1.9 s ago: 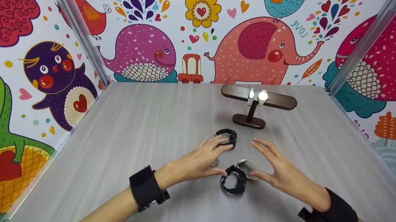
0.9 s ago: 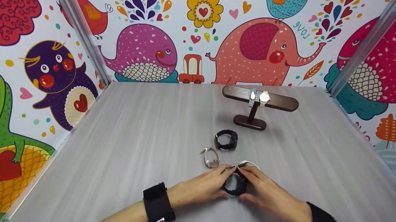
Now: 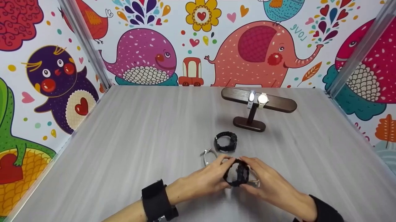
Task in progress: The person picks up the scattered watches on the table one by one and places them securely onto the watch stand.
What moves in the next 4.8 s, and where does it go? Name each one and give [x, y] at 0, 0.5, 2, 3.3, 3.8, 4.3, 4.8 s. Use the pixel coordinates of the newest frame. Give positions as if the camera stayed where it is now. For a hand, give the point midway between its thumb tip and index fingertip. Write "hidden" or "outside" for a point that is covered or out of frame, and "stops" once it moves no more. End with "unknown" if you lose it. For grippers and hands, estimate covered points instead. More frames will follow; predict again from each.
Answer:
black round-faced watch: [238, 173] [238, 159] [241, 147] [248, 143] [261, 134] [275, 125] [287, 122]
left hand: [234, 173] [235, 161] [238, 148] [233, 144] [225, 129] [223, 114] [224, 109]
right hand: [241, 174] [241, 160] [241, 150] [248, 147] [260, 138] [274, 130] [286, 126]

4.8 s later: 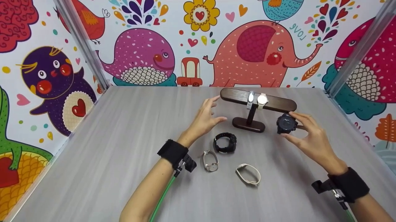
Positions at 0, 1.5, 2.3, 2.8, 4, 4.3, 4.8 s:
black round-faced watch: [286, 123] [300, 108] [293, 106] [290, 107] [283, 105] [281, 104] [278, 104]
left hand: [223, 110] [230, 94] [232, 97] stops
right hand: [285, 127] [298, 111] [292, 110] [290, 110] [281, 108] [280, 108] [277, 107]

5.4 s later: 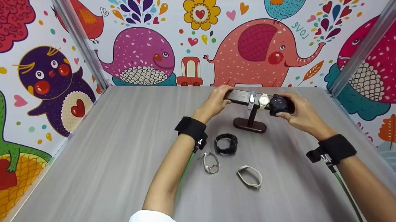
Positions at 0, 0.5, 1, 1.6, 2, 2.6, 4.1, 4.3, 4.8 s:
white watch with cream strap: [249, 177] [249, 177] [249, 177] [249, 177] [249, 177] [249, 177] [246, 174] [246, 172] [250, 164]
left hand: [233, 97] [234, 99] [233, 102] [251, 127] [250, 142] [245, 160] [243, 180] [243, 180] [242, 168]
right hand: [277, 108] [276, 107] [281, 111] [267, 137] [259, 153] [247, 170] [247, 178] [248, 176] [250, 169]

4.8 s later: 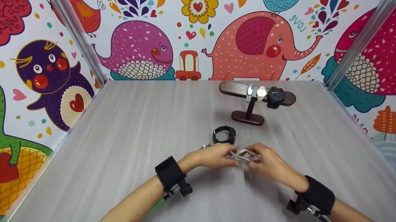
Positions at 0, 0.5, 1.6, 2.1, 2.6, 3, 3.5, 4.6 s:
white watch with cream strap: [247, 155] [247, 140] [246, 139] [245, 140] [239, 140] [240, 146] [241, 153] [252, 150]
left hand: [239, 159] [239, 139] [242, 139] [239, 139] [239, 140] [243, 148] [245, 158] [246, 151]
right hand: [248, 160] [244, 143] [250, 145] [246, 148] [249, 148] [247, 147] [245, 152] [251, 152]

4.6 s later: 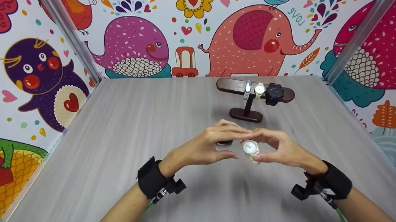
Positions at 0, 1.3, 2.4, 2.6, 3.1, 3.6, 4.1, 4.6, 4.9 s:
white watch with cream strap: [251, 149] [293, 109] [293, 94] [293, 94] [290, 94] stops
left hand: [244, 150] [223, 91] [225, 85] [226, 85] [225, 85] [225, 85] [225, 85] [220, 93] [220, 99]
right hand: [249, 151] [292, 113] [292, 97] [291, 98] [285, 98] [284, 97] [283, 97] [286, 100] [281, 107]

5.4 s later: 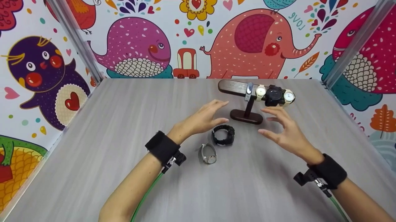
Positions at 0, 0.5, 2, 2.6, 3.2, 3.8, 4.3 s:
black sports watch: [223, 136] [223, 136] [228, 133] [230, 125] [233, 116] [234, 119] [233, 123]
left hand: [228, 114] [225, 128] [226, 134] [229, 126] [231, 118] [235, 120] [235, 123]
right hand: [260, 124] [240, 135] [229, 137] [232, 128] [235, 120] [234, 122] [234, 126]

